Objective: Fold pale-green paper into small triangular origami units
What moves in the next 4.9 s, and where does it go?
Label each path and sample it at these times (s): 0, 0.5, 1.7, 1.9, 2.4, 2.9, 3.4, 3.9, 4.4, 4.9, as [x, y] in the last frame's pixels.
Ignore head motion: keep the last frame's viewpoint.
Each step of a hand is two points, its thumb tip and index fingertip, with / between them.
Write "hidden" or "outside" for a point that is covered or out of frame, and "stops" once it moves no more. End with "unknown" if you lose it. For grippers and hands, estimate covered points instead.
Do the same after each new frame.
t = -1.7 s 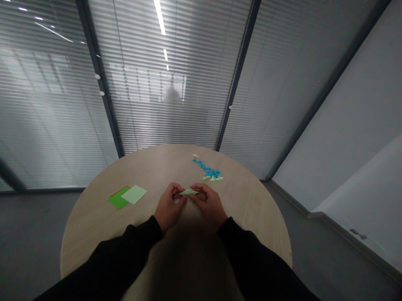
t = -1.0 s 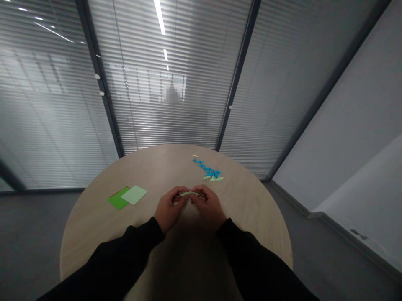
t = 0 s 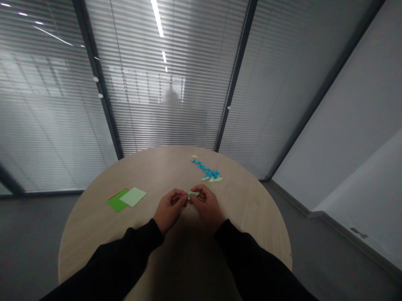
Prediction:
right hand: [190, 195]/[193, 191] [191, 199]/[191, 190] [191, 198]/[190, 197] [191, 199]/[190, 199] [190, 199]/[191, 196] [188, 198]/[191, 196] [188, 197]/[189, 193] [186, 197]/[188, 193] [189, 194]/[189, 198] [189, 198]/[189, 199]

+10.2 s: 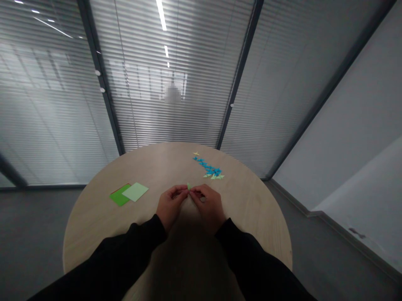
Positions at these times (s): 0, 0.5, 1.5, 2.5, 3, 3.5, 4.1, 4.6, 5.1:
pale-green folded origami paper: [188, 188] [190, 190] [193, 190] [191, 191] [187, 193] [188, 195] [190, 192] [188, 196] [188, 198]
left hand: [189, 191]/[188, 188] [190, 192]/[189, 190] [190, 194]/[190, 193] [191, 194]/[188, 195] [189, 191]/[187, 194] [189, 193]/[185, 197] [190, 196]/[187, 199] stops
right hand: [191, 192]/[189, 193] [191, 194]/[191, 194] [195, 194]/[194, 192] [192, 194]/[193, 196] [192, 197]/[190, 193] [187, 209]/[187, 197] [187, 203]/[187, 201] [186, 207]/[188, 198] [188, 211]/[190, 198]

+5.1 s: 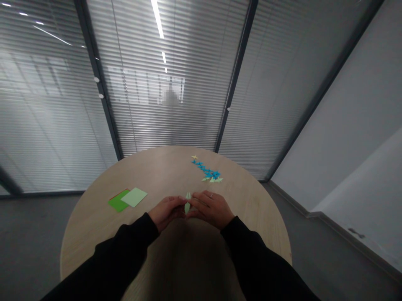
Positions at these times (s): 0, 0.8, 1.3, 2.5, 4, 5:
left hand: [188, 200]/[188, 205] [189, 201]/[186, 205] [190, 203]/[187, 206] [188, 197]/[187, 199] [190, 201]/[188, 202] [190, 199]/[188, 194]
right hand: [187, 215]/[189, 202] [188, 214]/[189, 204] [191, 211]/[190, 204] [191, 200]/[191, 201] [190, 199]/[190, 200] [190, 200]/[192, 194]

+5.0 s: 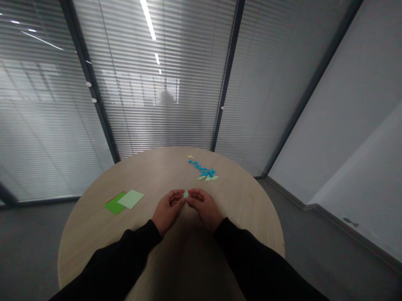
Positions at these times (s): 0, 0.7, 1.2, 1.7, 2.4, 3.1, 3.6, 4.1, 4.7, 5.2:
left hand: [187, 198]/[185, 194] [189, 199]/[188, 200] [186, 198]/[185, 199] [188, 198]/[187, 198] [189, 198]/[188, 198] [187, 198]/[185, 202] [189, 201]/[187, 199] [189, 201]/[187, 199] [188, 199]/[188, 197] [187, 197]/[186, 195]
right hand: [187, 200]/[189, 193] [188, 201]/[192, 197] [187, 199]/[187, 201] [188, 199]/[190, 199] [189, 199]/[193, 197] [188, 199]/[188, 196] [190, 199]/[188, 194] [190, 201]/[189, 197] [190, 203]/[186, 204] [188, 201]/[190, 197]

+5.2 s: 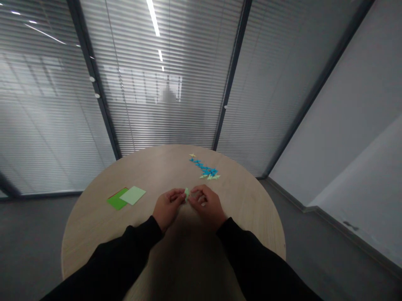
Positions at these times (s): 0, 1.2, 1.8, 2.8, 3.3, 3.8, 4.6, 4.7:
left hand: [188, 195]/[187, 193] [190, 198]/[189, 191] [191, 199]/[190, 196] [189, 197]/[188, 199] [188, 196]/[188, 195] [191, 198]/[189, 200] stops
right hand: [189, 199]/[191, 195] [191, 198]/[190, 193] [193, 195]/[189, 194] [191, 196]/[193, 197] [188, 198]/[191, 200] [191, 197]/[192, 198] [195, 191]/[193, 196] [196, 190]/[193, 194]

